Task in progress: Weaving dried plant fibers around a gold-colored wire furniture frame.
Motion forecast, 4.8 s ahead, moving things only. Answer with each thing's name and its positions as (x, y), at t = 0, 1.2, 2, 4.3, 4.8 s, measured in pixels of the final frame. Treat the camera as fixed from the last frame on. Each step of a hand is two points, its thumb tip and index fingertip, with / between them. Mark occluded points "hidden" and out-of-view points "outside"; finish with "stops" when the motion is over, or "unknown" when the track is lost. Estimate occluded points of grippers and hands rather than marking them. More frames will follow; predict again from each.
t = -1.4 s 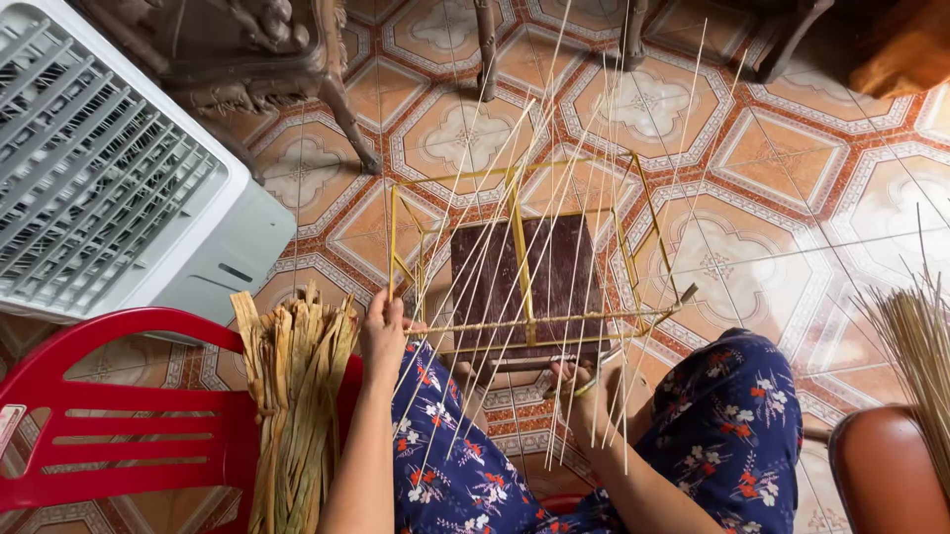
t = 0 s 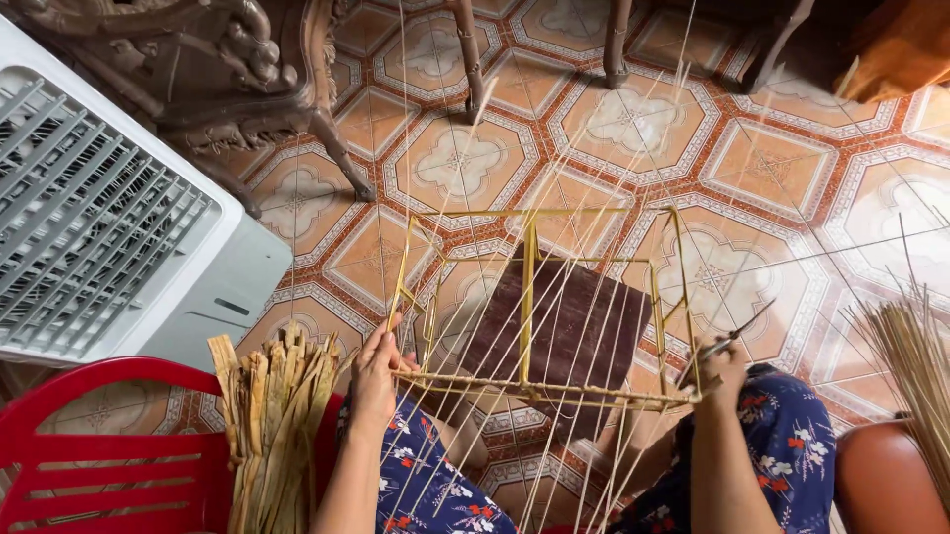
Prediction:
gold wire frame with thin upright reeds: (534, 309) (566, 303) (560, 313) (549, 322) (551, 313)
scissors: (723, 343) (708, 305) (698, 299) (862, 413) hidden
left hand: (388, 334)/(397, 316) (498, 458)/(501, 447) (543, 429)/(535, 421) (423, 419)/(386, 390) (466, 470)/(446, 432)
right hand: (705, 343)/(718, 337) (718, 338)/(724, 297) (713, 343)/(715, 298) (839, 451)/(897, 401) unknown

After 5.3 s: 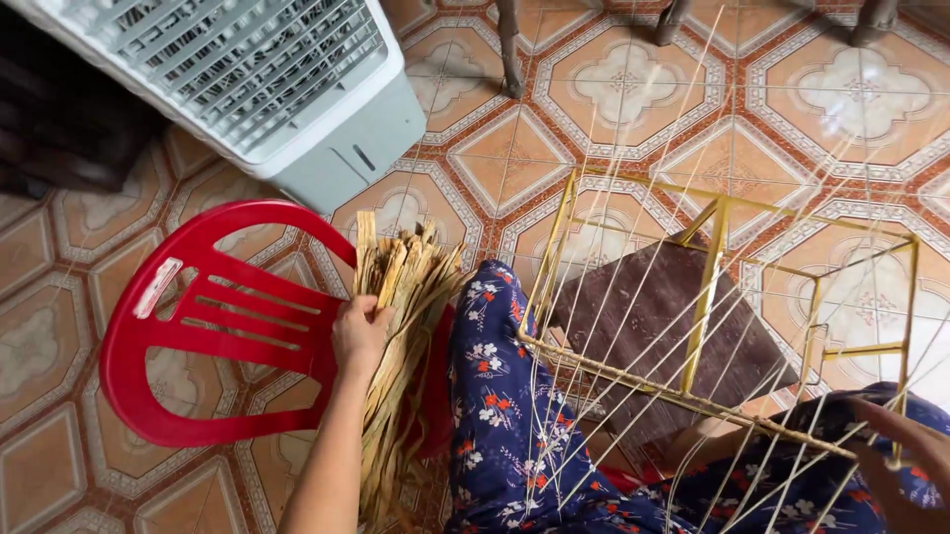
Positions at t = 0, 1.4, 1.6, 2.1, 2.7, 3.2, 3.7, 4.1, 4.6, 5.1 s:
dried plant fiber strip: hidden (770, 407) (773, 403) (772, 417) (703, 451) (683, 480) (707, 499) (694, 510) (739, 502) outside
left hand: (386, 307)/(374, 299) (558, 329)/(541, 297) (542, 322)/(535, 295) (538, 312)/(544, 306) (459, 297)/(471, 290) (513, 322)/(511, 320) (595, 357)/(607, 331) (567, 357)/(570, 307) (517, 320)/(514, 319) (579, 358)/(589, 331)

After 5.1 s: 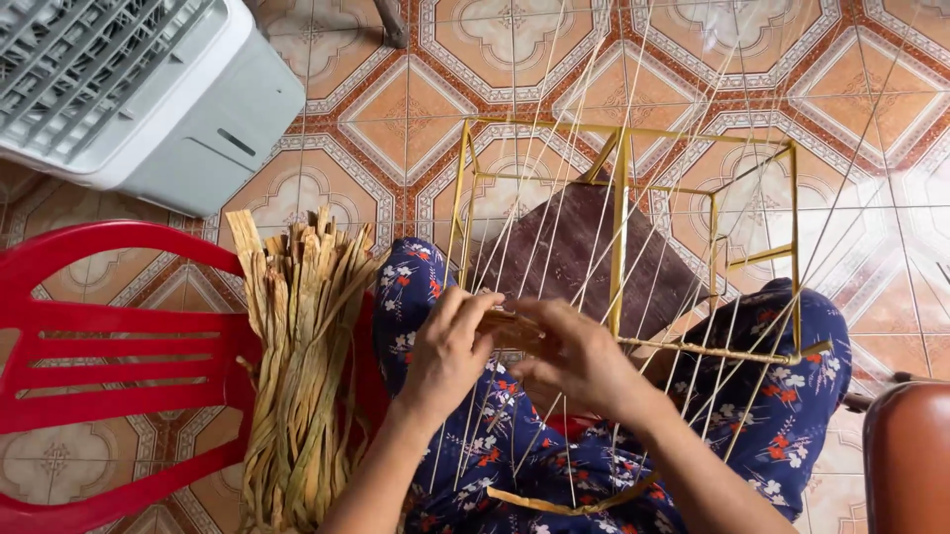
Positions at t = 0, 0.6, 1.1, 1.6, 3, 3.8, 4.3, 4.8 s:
dried plant fiber strip: (646, 475) (650, 426) (574, 425) (577, 415) (582, 391) (619, 411) (612, 408) (614, 420)
left hand: (491, 327)/(494, 298) (470, 306)/(466, 299) (465, 294)/(459, 289) (459, 284)/(456, 284) (437, 277)/(444, 276) (460, 280)/(465, 274) (464, 274)/(474, 281) (461, 286)/(464, 293)
right hand: (530, 356)/(519, 306) (542, 342)/(533, 336) (537, 390)/(541, 412) (540, 381)/(552, 384) (487, 253)/(483, 257) (427, 201)/(425, 193) (448, 24)/(441, 20) (572, 154)/(540, 154)

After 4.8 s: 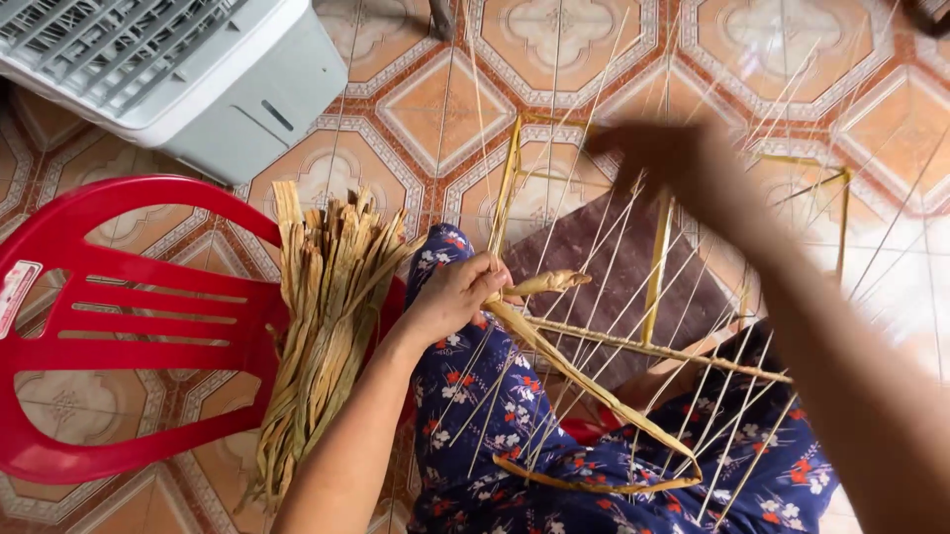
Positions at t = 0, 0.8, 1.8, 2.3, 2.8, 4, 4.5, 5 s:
dried plant fiber strip: (650, 426) (643, 409) (641, 406) (649, 391) (648, 247) (683, 300) (652, 369) (683, 350)
left hand: (504, 273)/(505, 282) (487, 341)/(476, 343) (512, 274)/(512, 274) (508, 271)/(507, 264) (524, 281)/(517, 285) (535, 268)/(539, 283) (513, 261)/(515, 262) (534, 279)/(537, 273)
right hand: (644, 146)/(609, 144) (537, 301)/(542, 291) (552, 317)/(572, 308) (572, 333)/(574, 321) (559, 287)/(561, 292) (647, 300)/(630, 279) (674, 383)/(671, 376) (561, 313)/(564, 299)

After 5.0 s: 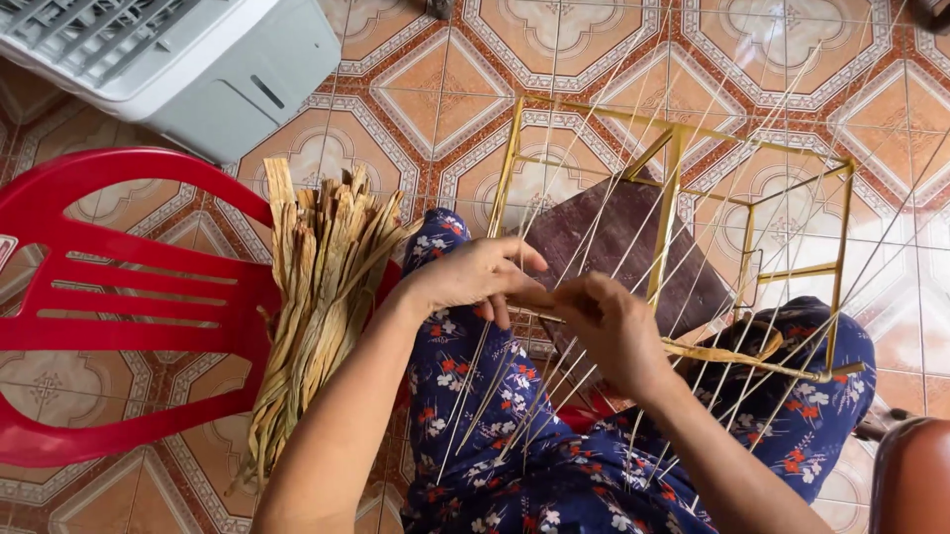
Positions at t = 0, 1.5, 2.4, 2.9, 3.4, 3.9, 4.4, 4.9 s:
dried plant fiber strip: (675, 350) (689, 364) (689, 362) (662, 361) (664, 362) (673, 362) (685, 353) (645, 362)
dried plant fiber strip: hidden hidden (270, 280) (579, 298) (689, 349) (786, 394) (772, 392) (756, 395)
left hand: (529, 276)/(532, 270) (541, 253)/(545, 267) (249, 232)/(247, 229) (557, 308)/(555, 306) (532, 285)/(529, 275) (548, 289)/(541, 280) (544, 289)/(538, 280) (557, 282)/(550, 264)
right hand: (556, 311)/(559, 297) (563, 314)/(570, 308) (579, 314)/(576, 303) (634, 298)/(621, 254) unknown

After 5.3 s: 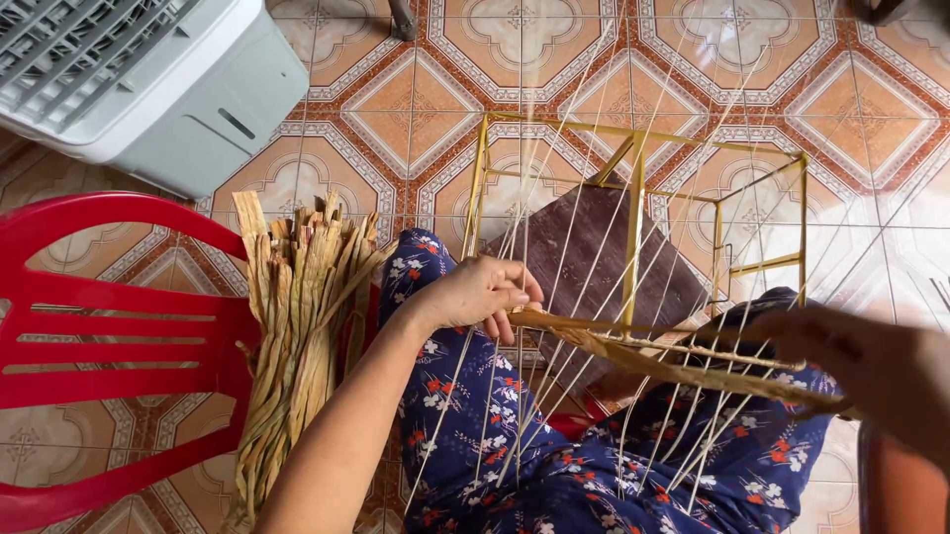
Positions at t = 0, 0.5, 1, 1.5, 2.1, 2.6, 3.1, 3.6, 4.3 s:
dried plant fiber strip: (638, 334) (632, 251) (625, 225) (657, 325) (669, 307) (696, 318) (663, 355) (663, 355) (709, 354)
dried plant fiber strip: (712, 381) (689, 412) (698, 416) (694, 422) (748, 416) (720, 276) (705, 244) (741, 312) (716, 359)
left hand: (529, 300)/(534, 298) (532, 296)/(530, 292) (531, 293)/(535, 294) (547, 281)/(554, 297) (549, 299)/(556, 292) (566, 295)/(556, 298) (551, 305)/(555, 304) (563, 305)/(576, 305) (568, 300)/(564, 273)
right hand: (777, 348)/(753, 338) (563, 285)/(567, 298) (636, 239)/(610, 243) (606, 340)/(590, 311) (557, 323)/(558, 309) (581, 291)/(584, 278) (644, 241)/(636, 240) (625, 233)/(612, 235) (601, 363)/(605, 339)

